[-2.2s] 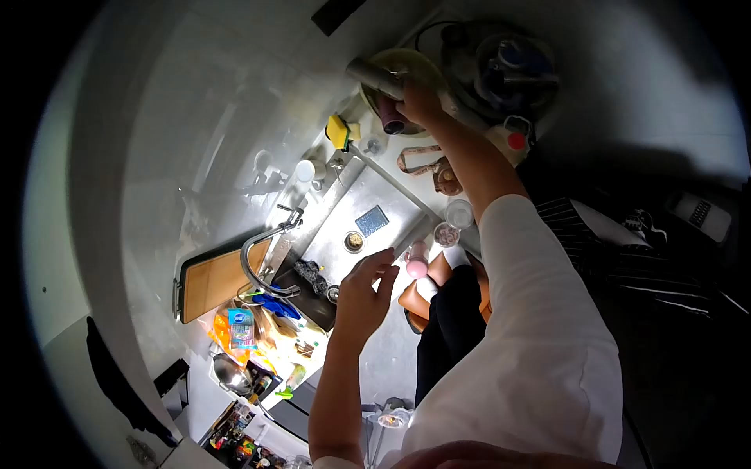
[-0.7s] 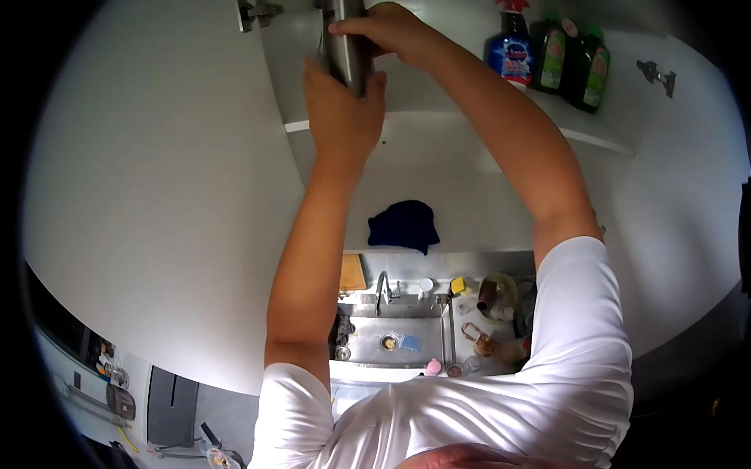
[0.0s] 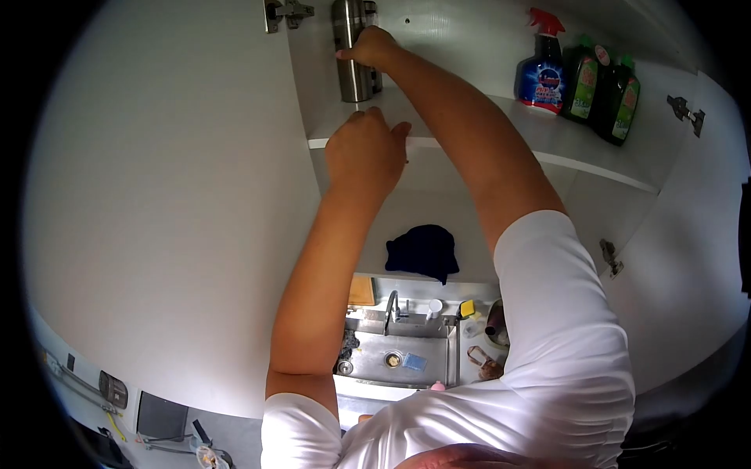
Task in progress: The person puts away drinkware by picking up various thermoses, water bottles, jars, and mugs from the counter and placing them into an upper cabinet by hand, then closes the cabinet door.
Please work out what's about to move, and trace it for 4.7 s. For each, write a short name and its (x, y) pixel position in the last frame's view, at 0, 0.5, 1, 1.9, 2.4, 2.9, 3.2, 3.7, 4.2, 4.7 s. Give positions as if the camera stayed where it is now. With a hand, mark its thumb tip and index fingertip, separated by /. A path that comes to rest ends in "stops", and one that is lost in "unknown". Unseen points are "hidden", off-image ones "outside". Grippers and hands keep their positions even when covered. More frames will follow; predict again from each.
purple thermos: (496, 318) (496, 318) (496, 318) (507, 321) (511, 321) (535, 327) (543, 170) (379, 31) (347, 47) (340, 42)

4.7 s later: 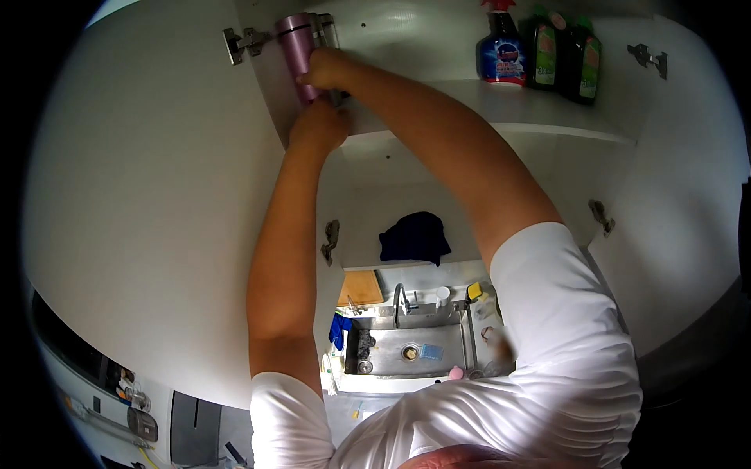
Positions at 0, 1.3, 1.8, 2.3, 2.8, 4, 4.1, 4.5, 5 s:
left hand: (339, 112)/(327, 104) (339, 112)/(324, 108) (341, 110)/(324, 108) (342, 109)/(324, 106) (343, 108)/(324, 106) (422, 176)/(410, 150) (476, 230)/(472, 205) (497, 344)/(502, 333) (484, 355)/(484, 349)
right hand: (293, 86)/(315, 75) (326, 83)/(327, 79) (325, 81)/(327, 78) (337, 95)/(330, 91) (336, 84)/(334, 80) (490, 315)/(483, 308) (502, 322)/(497, 320) (570, 335)/(568, 337) (580, 314)/(586, 314)

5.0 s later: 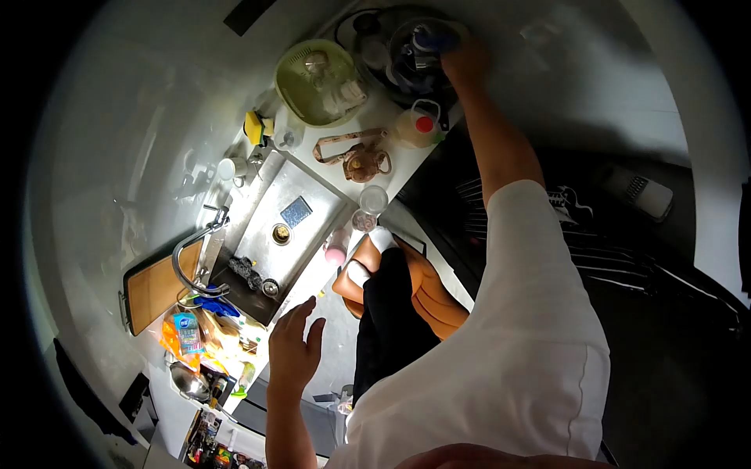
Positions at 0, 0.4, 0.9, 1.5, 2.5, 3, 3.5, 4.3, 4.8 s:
clear glass bottle with dark lid: (371, 40) (368, 39) (371, 41) (290, 352) hidden hidden hidden hidden hidden
left hand: (320, 321)/(312, 303) (318, 302)/(311, 285) (321, 301)/(313, 285) (319, 366)/(250, 319) unknown
right hand: (451, 43)/(463, 38) (379, 33)/(382, 16) (363, 30)/(370, 6) (338, 306)/(318, 202) unknown

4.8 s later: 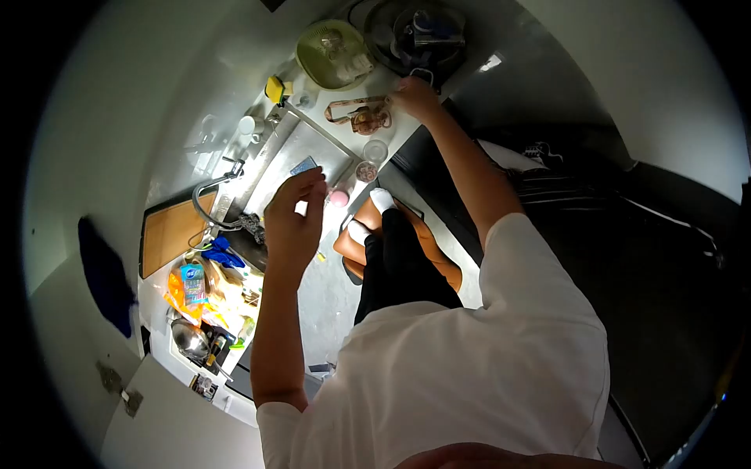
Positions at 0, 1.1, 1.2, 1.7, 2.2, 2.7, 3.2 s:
cream cup wrapped in clear plastic: (354, 67) (354, 65) (355, 65) (358, 78) (339, 130) hidden hidden
left hand: (319, 188)/(316, 175) (305, 186)/(304, 178) (307, 189)/(305, 180) (308, 195)/(304, 184) (349, 179)/(338, 148) unknown
right hand: (389, 93)/(398, 90) (363, 69)/(364, 68) (365, 70)/(365, 68) (367, 49)/(360, 52) (395, 112)/(382, 123) unknown

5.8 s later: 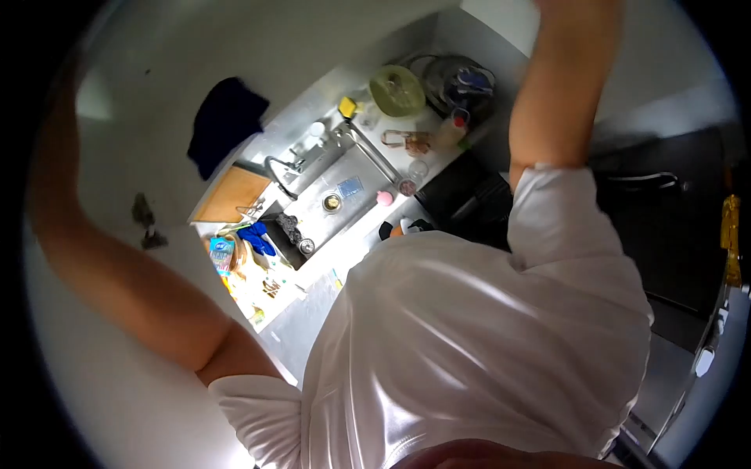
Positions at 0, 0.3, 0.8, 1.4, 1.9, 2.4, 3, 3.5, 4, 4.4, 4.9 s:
brown and cream bottle with strap: (417, 143) (417, 143) (417, 143) (412, 131) (424, 88) (387, 20) outside hidden hidden hidden hidden
right hand: outside (472, 89)/(470, 89) (429, 156)/(433, 152) (421, 133)/(422, 138) (480, 71)/(478, 88) (527, 69)/(499, 13) (445, 110)/(448, 80) unknown

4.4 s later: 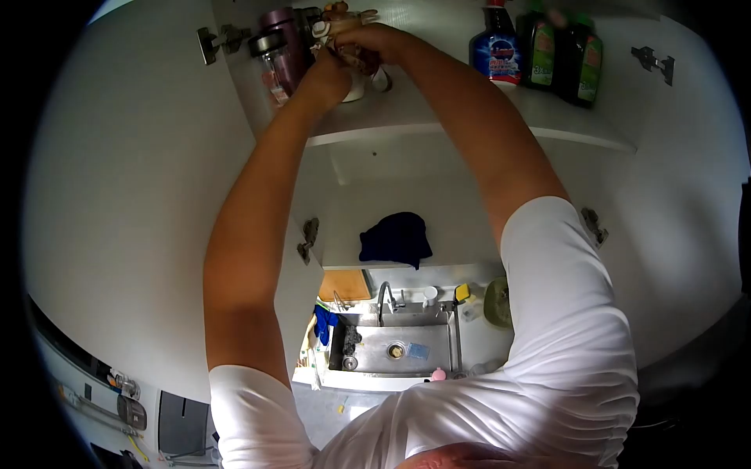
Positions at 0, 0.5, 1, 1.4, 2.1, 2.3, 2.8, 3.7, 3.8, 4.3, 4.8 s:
left hand: (345, 71)/(334, 50) (350, 77)/(321, 46) (358, 72)/(327, 54) (369, 80)/(326, 54) unknown
right hand: (331, 44)/(333, 46) (335, 55)/(340, 53) (356, 65)/(360, 62) (359, 77)/(355, 77) unknown

